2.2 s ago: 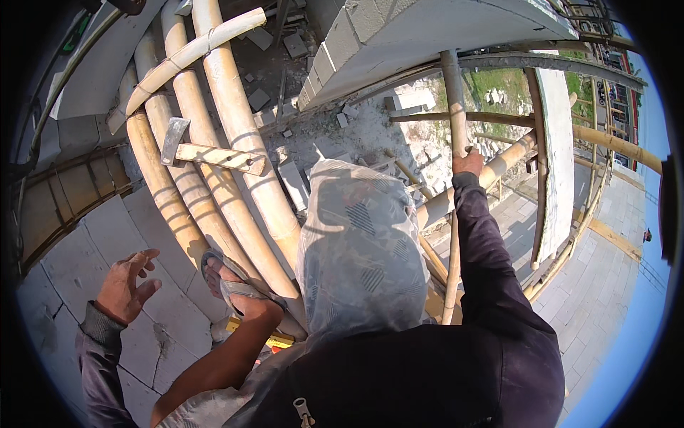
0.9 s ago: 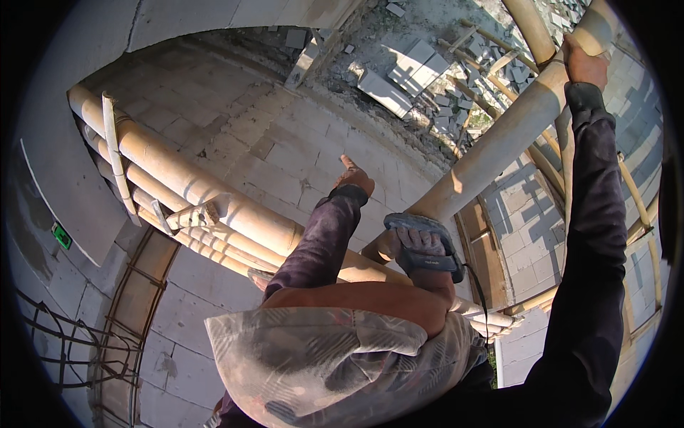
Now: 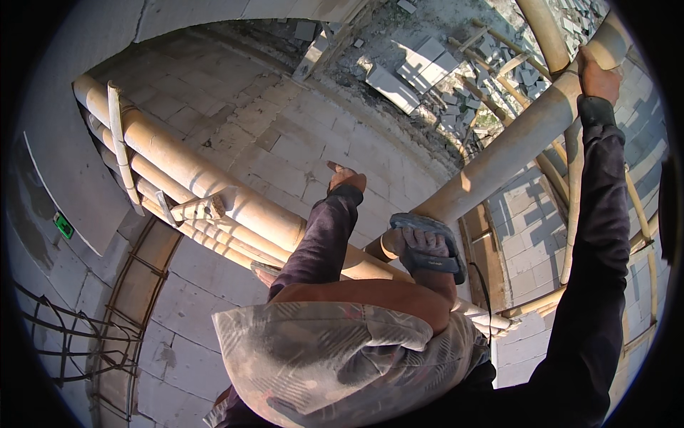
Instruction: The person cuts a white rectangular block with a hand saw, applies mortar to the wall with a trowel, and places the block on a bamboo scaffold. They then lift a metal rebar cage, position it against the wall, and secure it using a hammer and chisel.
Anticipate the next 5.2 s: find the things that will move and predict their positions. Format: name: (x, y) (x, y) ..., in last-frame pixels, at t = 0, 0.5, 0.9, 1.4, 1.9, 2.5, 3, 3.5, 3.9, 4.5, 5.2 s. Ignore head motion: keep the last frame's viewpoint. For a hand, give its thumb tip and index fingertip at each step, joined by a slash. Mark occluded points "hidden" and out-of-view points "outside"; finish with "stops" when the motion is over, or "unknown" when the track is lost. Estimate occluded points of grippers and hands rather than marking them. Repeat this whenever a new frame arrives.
hatchet-style hammer with pale wooden handle: (192, 210) (192, 210) (192, 210) (192, 210) (192, 210) (192, 210) (185, 209) (186, 197) (188, 189) (188, 194) (187, 196)
left hand: (358, 178)/(330, 162) (349, 175)/(322, 166) (338, 170)/(324, 178) (325, 172)/(323, 173) (339, 147)/(298, 150) (261, 318)/(238, 297) (281, 253)/(257, 249) (250, 265)/(231, 269) (225, 285)/(207, 296) (226, 298)/(206, 308) (230, 302)/(206, 311)
right hand: (580, 45)/(603, 65) (581, 46)/(604, 66) (578, 51)/(597, 56) (580, 50)/(599, 68) (574, 32)/(601, 58) (231, 25)/(233, 7) (215, 191)/(194, 169) (217, 179)/(198, 161) (221, 171)/(199, 152) (216, 174)/(198, 157) (213, 184)/(199, 164)

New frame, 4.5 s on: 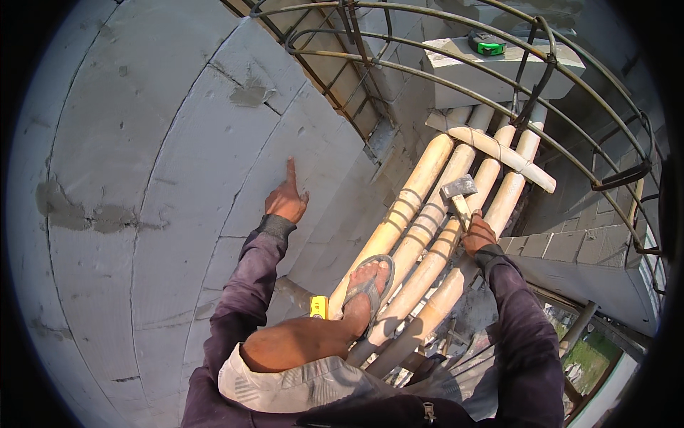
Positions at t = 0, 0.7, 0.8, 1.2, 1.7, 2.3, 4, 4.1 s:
long metal rebar cage: (545, 86) (545, 86) (545, 86) (545, 86) (545, 86) (560, 88) stops
left hand: (305, 194)/(286, 159) (296, 197)/(282, 158) (297, 198)/(283, 158) (295, 190)/(285, 152) (287, 188)/(285, 155) (303, 197)/(290, 160) stops
right hand: (468, 234)/(476, 215) (466, 233)/(474, 217) (467, 233)/(474, 217) (468, 231)/(471, 215) (460, 230)/(464, 213) (525, 134)/(522, 83) (532, 125)/(521, 87) (531, 124)/(520, 86)

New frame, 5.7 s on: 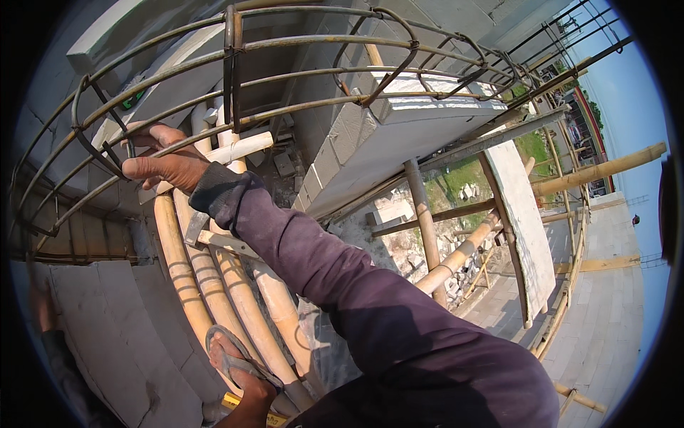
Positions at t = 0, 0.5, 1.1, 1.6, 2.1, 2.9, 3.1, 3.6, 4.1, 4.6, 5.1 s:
hatchet-style hammer with pale wooden handle: (222, 241) (222, 241) (189, 236) (66, 297) (56, 287) (56, 288) (69, 317) (79, 343) (61, 287) (82, 348) (119, 347)
long metal rebar cage: (299, 70) (125, 116) stops
right hand: (128, 170)/(131, 135) (159, 235)/(156, 199) (192, 252)/(193, 243) (54, 275)/(58, 277) (47, 273)/(51, 270) (49, 275)/(54, 277) (57, 303)/(63, 303) (68, 332)/(74, 333) (52, 272)/(56, 274) (70, 336)/(77, 337) (110, 346)/(114, 341)

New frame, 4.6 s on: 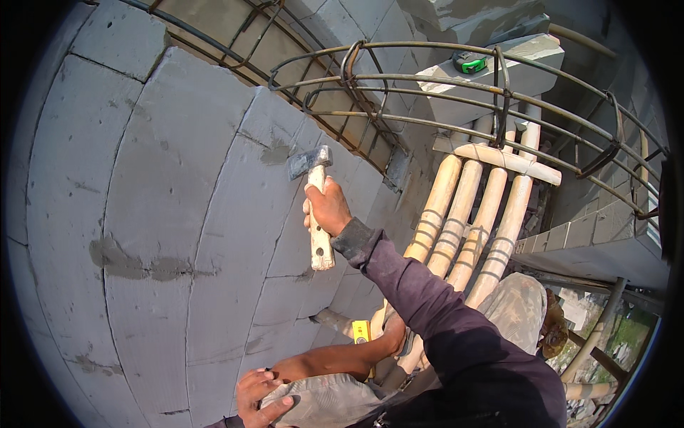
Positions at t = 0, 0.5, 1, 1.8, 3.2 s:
hatchet-style hammer with pale wooden handle: (317, 200) (351, 226) (403, 214) (363, 205) (457, 36)
long metal rebar cage: (502, 98) (502, 98) (502, 98) (502, 98) (500, 123)
left hand: outside/(291, 396) outside/(310, 400) outside/(322, 403) (319, 367)/(333, 340) (336, 138)/(345, 148)
right hand: (309, 184)/(312, 188) (339, 218)/(344, 217) (393, 218)/(399, 207) (350, 204)/(355, 199) (460, 46)/(463, 43)

